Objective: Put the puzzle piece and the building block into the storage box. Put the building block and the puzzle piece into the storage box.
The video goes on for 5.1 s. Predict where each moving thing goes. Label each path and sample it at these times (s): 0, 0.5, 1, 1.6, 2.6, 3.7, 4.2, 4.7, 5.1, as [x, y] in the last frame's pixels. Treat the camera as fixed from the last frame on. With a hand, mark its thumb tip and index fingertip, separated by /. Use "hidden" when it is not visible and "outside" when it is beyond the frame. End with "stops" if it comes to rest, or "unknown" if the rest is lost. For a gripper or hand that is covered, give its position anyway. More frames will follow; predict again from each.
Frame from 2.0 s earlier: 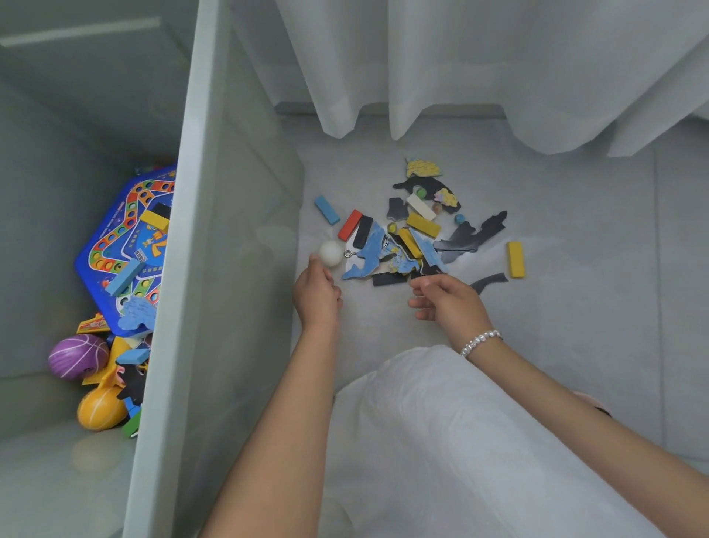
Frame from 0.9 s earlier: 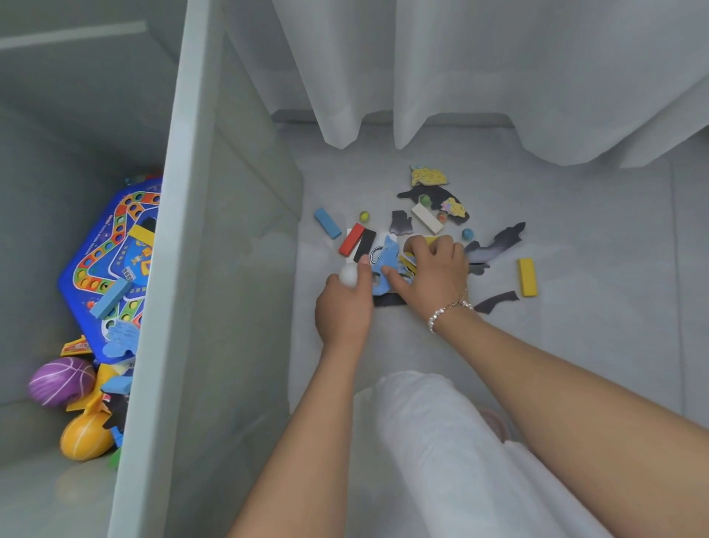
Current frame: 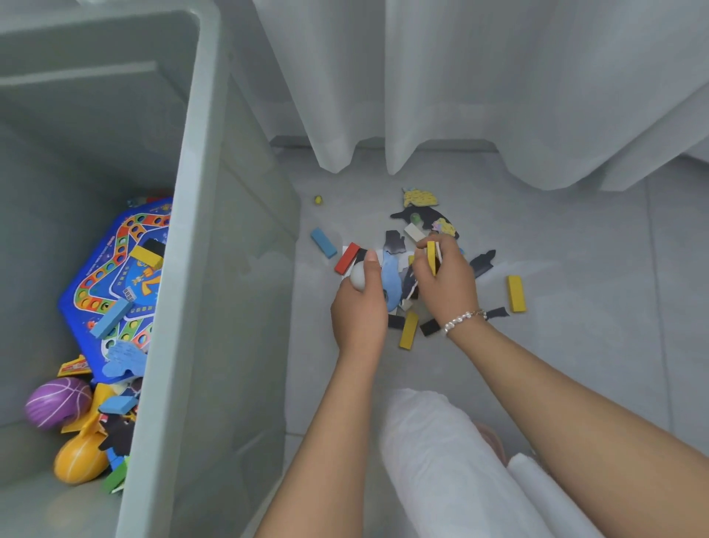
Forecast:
white ball: [360, 276] outside [53, 403] hidden hidden hidden hidden hidden hidden
handful of blocks and puzzle pieces: [432, 256] [237, 171] hidden hidden hidden hidden hidden hidden hidden
yellow building block: [409, 329] [409, 329] [409, 329] [409, 329] [409, 329] [454, 301] hidden hidden hidden
black building block: [430, 327] [430, 327] [430, 327] [430, 327] [430, 327] [469, 303] [533, 364] [498, 382] [479, 390]
curved dark puzzle piece: [496, 313] [496, 313] [496, 313] [496, 313] [496, 313] [526, 310] [605, 394] [618, 473] [580, 470]
right hand: [420, 246]/[418, 242] [185, 157]/[184, 161] outside/[47, 279] [365, 289]/[348, 289] [479, 327]/[490, 305] [514, 309]/[511, 302] [588, 380]/[581, 372] [576, 466]/[591, 455] [525, 449]/[538, 418]

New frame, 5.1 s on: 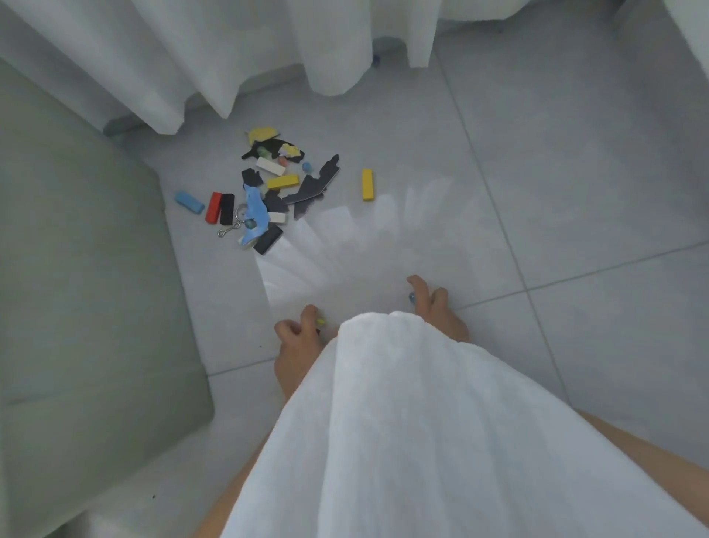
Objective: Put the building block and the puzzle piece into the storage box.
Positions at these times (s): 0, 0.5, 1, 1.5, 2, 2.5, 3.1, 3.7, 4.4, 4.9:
yellow building block: hidden hidden hidden hidden [313, 186] [347, 227] [341, 236] [341, 233] outside outside
black building block: [329, 257] [324, 275] [319, 291] [303, 172] [316, 178] [353, 214] [345, 224] [346, 222] outside hidden
curved dark puzzle piece: [419, 285] [411, 304] [412, 274] [339, 199] [331, 186] [362, 208] [353, 216] [355, 214] outside hidden
blue dolphin puzzle piece: [255, 214] [255, 214] [255, 214] [255, 214] [255, 214] [255, 214] [268, 214] [272, 226] outside outside
left hand: [337, 330]/[313, 313] [316, 314]/[307, 316] [330, 265]/[332, 263] [314, 157]/[317, 172] [311, 190]/[314, 155] [289, 224]/[263, 203] [287, 225]/[276, 204] [290, 219]/[280, 207] outside outside
right hand: [402, 302]/[413, 278] [395, 306]/[418, 295] [407, 251]/[408, 266] [323, 164]/[296, 175] [318, 165]/[290, 166] [345, 192]/[329, 197] [337, 202]/[320, 209] [338, 200]/[322, 207] outside outside

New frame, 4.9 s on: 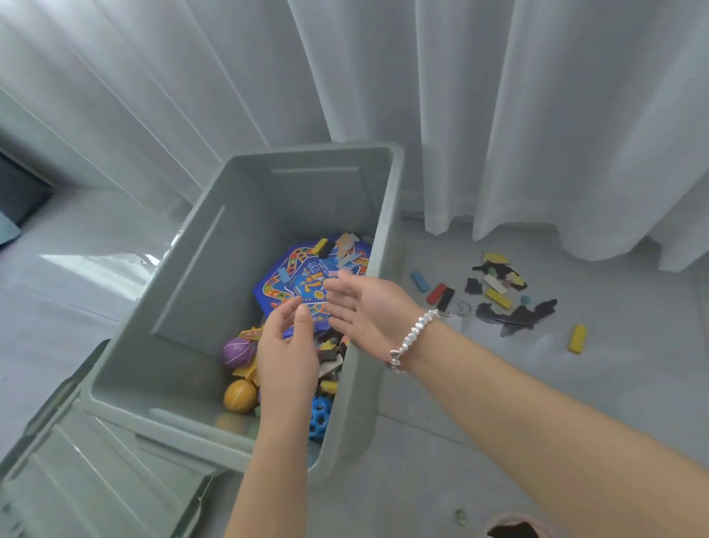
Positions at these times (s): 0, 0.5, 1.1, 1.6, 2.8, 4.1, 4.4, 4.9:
blue building block: [420, 281] [420, 281] [420, 281] [420, 281] [420, 281] [420, 281] [449, 293] [453, 286]
red building block: [436, 294] [436, 294] [436, 294] [457, 317] [523, 356] [519, 364] [519, 365] [528, 370]
black building block: [445, 300] [445, 300] [445, 300] [464, 318] [535, 363] [531, 369] [531, 370] [542, 375]
yellow building block: [577, 338] [577, 338] [575, 338] [542, 347] [529, 360] [525, 368] [525, 368] [534, 373]
blue dolphin puzzle piece: [317, 320] [319, 349] hidden hidden hidden hidden hidden hidden
metal ring puzzle: [463, 308] [463, 308] [463, 308] [463, 308] [500, 325] [524, 350] [525, 350] [534, 356]
left hand: [299, 303]/[305, 293] [474, 276]/[475, 266] [472, 308]/[450, 277] [471, 321]/[474, 310] [495, 330]/[496, 327] [443, 304]/[443, 306] [438, 298]/[442, 296] [454, 291]/[449, 299]
right hand: [334, 272]/[321, 283] [484, 283]/[471, 288] [551, 343]/[573, 321] [542, 348]/[544, 336] [534, 330]/[518, 340] [513, 339]/[517, 341] [513, 340]/[517, 342] [521, 345]/[524, 346]

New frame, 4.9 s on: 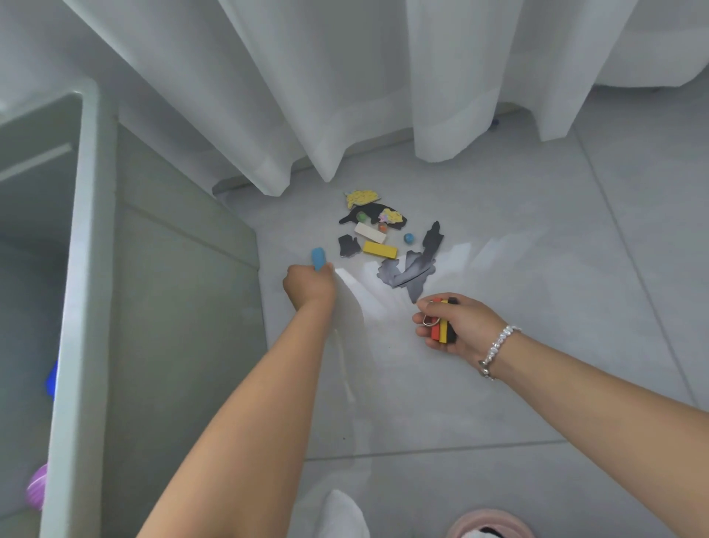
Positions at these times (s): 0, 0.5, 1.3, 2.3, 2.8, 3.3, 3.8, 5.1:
blue building block: [318, 258] [383, 253] [481, 234] hidden hidden hidden hidden hidden
red building block: [435, 328] [448, 320] [465, 318] [471, 320] [470, 290] [20, 420] outside hidden
black building block: [452, 328] [464, 321] [483, 320] [490, 323] [491, 291] [70, 404] hidden hidden
yellow building block: [443, 329] [455, 322] [472, 320] [479, 323] [478, 293] [44, 413] [22, 518] hidden
long dark and blue puzzle pieces: [420, 264] [420, 264] [431, 251] [411, 267] [398, 252] outside outside hidden
metal ring puzzle: [430, 319] [449, 310] [477, 306] [488, 312] [484, 283] outside hidden hidden
rounded dark gray puzzle piece: [388, 272] [388, 272] [388, 272] [388, 272] [388, 272] [388, 272] [388, 272] [400, 289]
left hand: [326, 261]/[324, 274] [352, 256]/[358, 263] [414, 244]/[415, 235] [429, 271]/[401, 261] [421, 266]/[409, 271] outside outside [416, 287]/[396, 276]
right hand: [417, 303]/[420, 305] [430, 295]/[435, 295] [448, 292]/[454, 292] [456, 298]/[459, 297] [449, 263]/[453, 261] outside outside [423, 276]/[418, 272]

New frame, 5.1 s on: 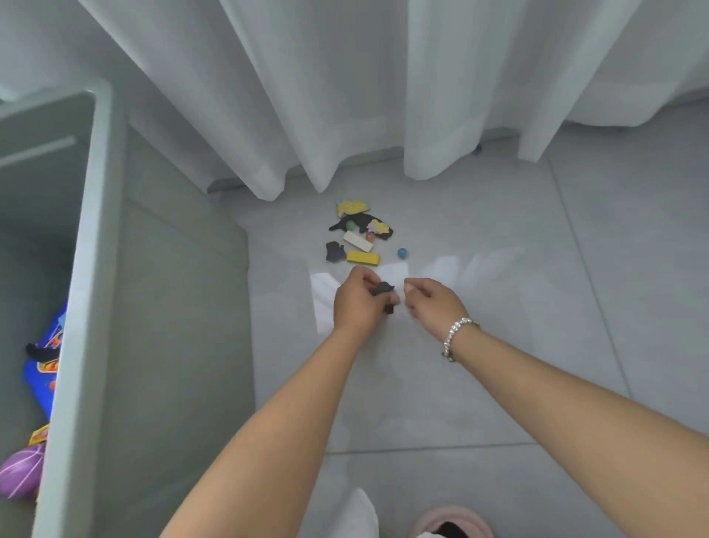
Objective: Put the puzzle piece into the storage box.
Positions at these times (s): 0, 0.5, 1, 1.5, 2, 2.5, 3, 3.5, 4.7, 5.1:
yellow building block: [362, 257] [362, 257] [372, 254] [373, 256] [367, 266] [369, 265] [359, 256] [2, 351] hidden hidden
white building block: [358, 241] [358, 241] [372, 243] [367, 243] [371, 254] [371, 254] [354, 245] outside hidden hidden
rounded dark gray puzzle piece: [383, 295] [400, 258] [401, 242] [396, 244] [396, 242] [418, 241] [410, 250] [59, 314] hidden hidden
yellow and black puzzle pieces: [360, 220] [360, 220] [360, 220] [360, 220] [360, 220] [360, 220] [360, 220] [360, 220] [360, 220] [356, 235]
small dark puzzle piece: [335, 252] [335, 252] [335, 252] [335, 252] [335, 252] [335, 252] [335, 252] [335, 252] [335, 252] [341, 269]
left hand: [398, 295]/[380, 283] [373, 255]/[363, 212] [374, 256]/[382, 212] [368, 252]/[363, 223] [361, 238]/[359, 237] [379, 267]/[368, 248] [369, 254]/[350, 245] outside [338, 251]/[329, 248] [357, 268]/[334, 255]
right hand: [406, 285]/[401, 280] [400, 256]/[400, 251] [396, 244]/[401, 235] [394, 245]/[387, 224] [390, 246]/[392, 235] [403, 229]/[408, 235] [396, 242]/[389, 239] [39, 274]/outside [371, 247]/[370, 234] [366, 241]/[368, 215]

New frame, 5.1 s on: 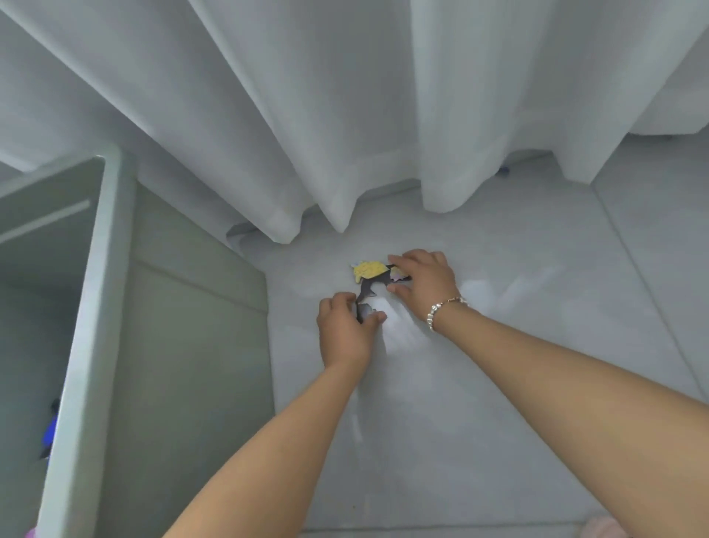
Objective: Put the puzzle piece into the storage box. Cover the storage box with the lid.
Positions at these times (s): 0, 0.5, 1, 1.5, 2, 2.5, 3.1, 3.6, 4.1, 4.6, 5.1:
yellow and black puzzle pieces: [378, 274] [387, 291] [402, 286] [419, 308] [403, 280] outside hidden hidden hidden hidden hidden
small dark puzzle piece: [364, 312] [375, 334] [371, 336] [370, 335] [342, 317] outside hidden hidden hidden hidden hidden
left hand: [381, 310]/[356, 297] [382, 315]/[360, 304] [379, 275]/[382, 279] [383, 344]/[374, 323] [332, 308]/[330, 304] outside outside outside outside outside outside
right hand: [389, 280]/[390, 252] [402, 297]/[405, 277] [415, 294]/[414, 274] [438, 316]/[438, 298] [424, 302]/[428, 275] outside outside outside outside outside outside

